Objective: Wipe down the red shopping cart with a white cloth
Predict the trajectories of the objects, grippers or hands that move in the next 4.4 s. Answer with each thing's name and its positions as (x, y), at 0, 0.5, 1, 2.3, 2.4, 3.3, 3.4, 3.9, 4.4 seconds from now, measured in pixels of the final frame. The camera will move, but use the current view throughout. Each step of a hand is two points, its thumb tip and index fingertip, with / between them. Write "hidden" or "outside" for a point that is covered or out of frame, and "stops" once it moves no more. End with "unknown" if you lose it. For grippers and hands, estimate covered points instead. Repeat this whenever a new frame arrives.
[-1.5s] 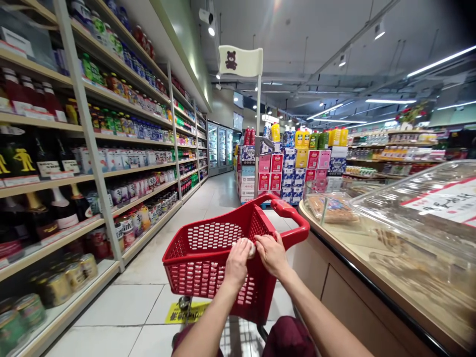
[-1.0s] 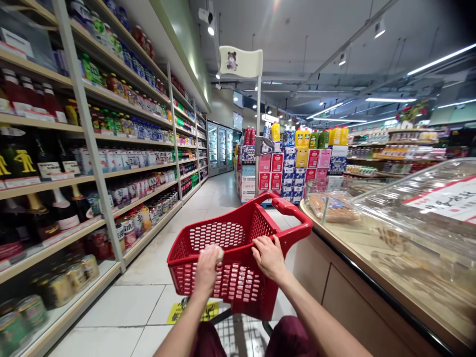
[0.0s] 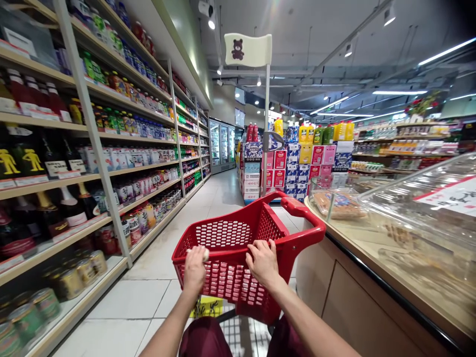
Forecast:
white cloth: (204, 255) (220, 257) (209, 255) (213, 253) (238, 253) (244, 251) (224, 252) (195, 257) (195, 259)
left hand: (197, 262)/(206, 249) (203, 265)/(214, 253) (205, 263)/(214, 250) (214, 261)/(224, 245) (224, 259)/(234, 245) (228, 257)/(237, 245) (218, 258)/(227, 246) (197, 264)/(205, 249) (194, 267)/(202, 251)
right hand: (250, 252)/(247, 248) (256, 252)/(253, 251) (255, 254)/(252, 250) (257, 257)/(251, 247) (257, 257)/(250, 247) (265, 245)/(260, 252) (267, 244)/(263, 251) stops

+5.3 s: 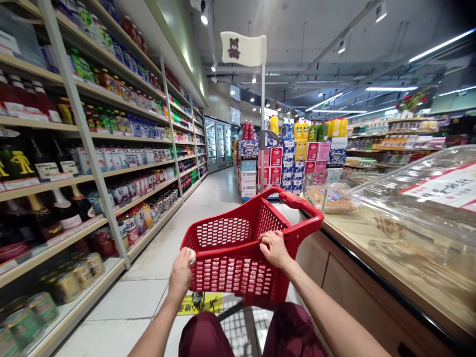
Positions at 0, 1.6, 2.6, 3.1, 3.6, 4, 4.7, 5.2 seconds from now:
white cloth: (191, 257) (266, 226) (269, 224) (280, 220) (257, 234) (255, 235) (283, 215) (260, 229)
left hand: (188, 263)/(195, 250) (214, 271)/(216, 248) (215, 273)/(219, 249) (219, 274)/(220, 250) (218, 273)/(220, 248) (219, 276)/(221, 248) (214, 275)/(218, 249) (209, 271)/(214, 248)
right hand: (262, 242)/(261, 250) (267, 227)/(264, 227) (265, 226)/(265, 225) (279, 229)/(271, 223) (271, 235)/(262, 228) (267, 238)/(258, 230) (284, 229)/(275, 218) (270, 235)/(261, 226)

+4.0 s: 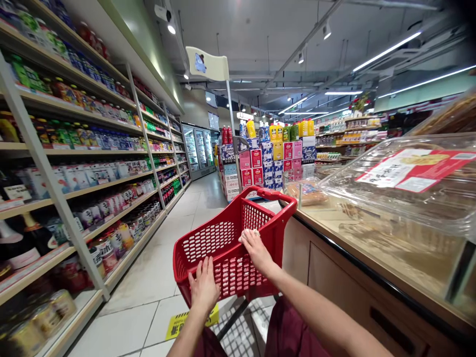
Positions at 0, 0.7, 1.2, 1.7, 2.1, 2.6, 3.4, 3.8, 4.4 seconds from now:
white cloth: (242, 238) (267, 215) (247, 231) (241, 238) (237, 243) (252, 225) (250, 232) (232, 246) hidden
left hand: (211, 286)/(210, 257) (206, 287)/(207, 258) (200, 284)/(203, 259) (195, 283)/(201, 262) (199, 281)/(206, 260) (206, 278)/(211, 258) (202, 274)/(201, 270) (212, 278)/(210, 278) (219, 286)/(224, 267)
right hand: (254, 239)/(245, 233) (268, 228)/(260, 219) (257, 235)/(247, 228) (254, 239)/(243, 233) (249, 244)/(239, 237) (254, 234)/(246, 227) (251, 243)/(241, 236) (237, 251)/(228, 243) unknown

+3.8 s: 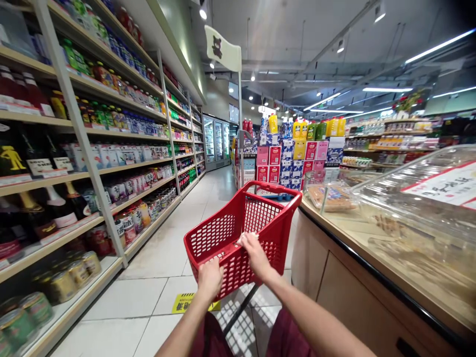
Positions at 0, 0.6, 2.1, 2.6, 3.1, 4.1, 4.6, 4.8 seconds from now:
red shopping cart: (239, 238) (250, 240) (249, 238) stops
white cloth: (245, 239) hidden (266, 288) (277, 261) (274, 258) (260, 256) (272, 251) (250, 254)
left hand: (223, 266)/(221, 266) (229, 275)/(235, 257) (228, 271)/(235, 256) (226, 270)/(233, 255) (228, 273)/(235, 255) (224, 274)/(233, 254) (228, 278)/(235, 255) (228, 279)/(235, 256)

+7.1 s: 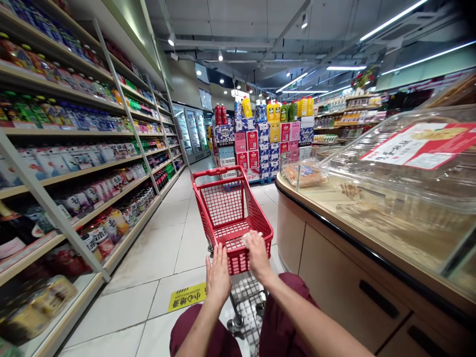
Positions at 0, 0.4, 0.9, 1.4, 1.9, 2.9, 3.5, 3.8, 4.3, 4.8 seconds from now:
white cloth: (248, 238) (252, 237) (237, 242) (238, 242) (259, 233) (243, 241) (253, 234) (234, 245) (247, 237) (263, 229)

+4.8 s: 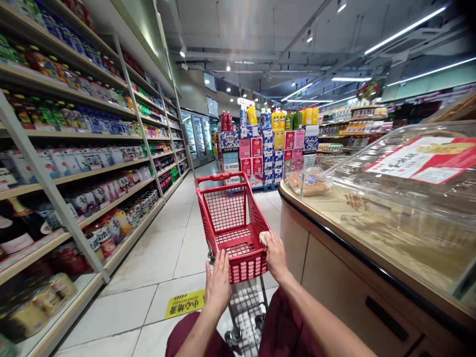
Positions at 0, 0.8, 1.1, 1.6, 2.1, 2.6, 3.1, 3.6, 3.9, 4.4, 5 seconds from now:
red shopping cart: (234, 232) (234, 232) (233, 231) (235, 233) (235, 233) (235, 233) (231, 234) (221, 238) (216, 243) (215, 248) (213, 244)
white cloth: (264, 237) (264, 238) (236, 250) (256, 242) (263, 240) (261, 242) (275, 235) (269, 238) (250, 236) (251, 240) (256, 231)
right hand: (262, 249)/(254, 237) (264, 251)/(256, 238) (249, 257)/(240, 246) (258, 254)/(251, 242) (262, 252)/(254, 239) (270, 253)/(264, 238) (283, 243)/(275, 232) (278, 250)/(270, 236) (260, 252)/(250, 237) (263, 241)/(253, 234) (262, 236)/(256, 231)

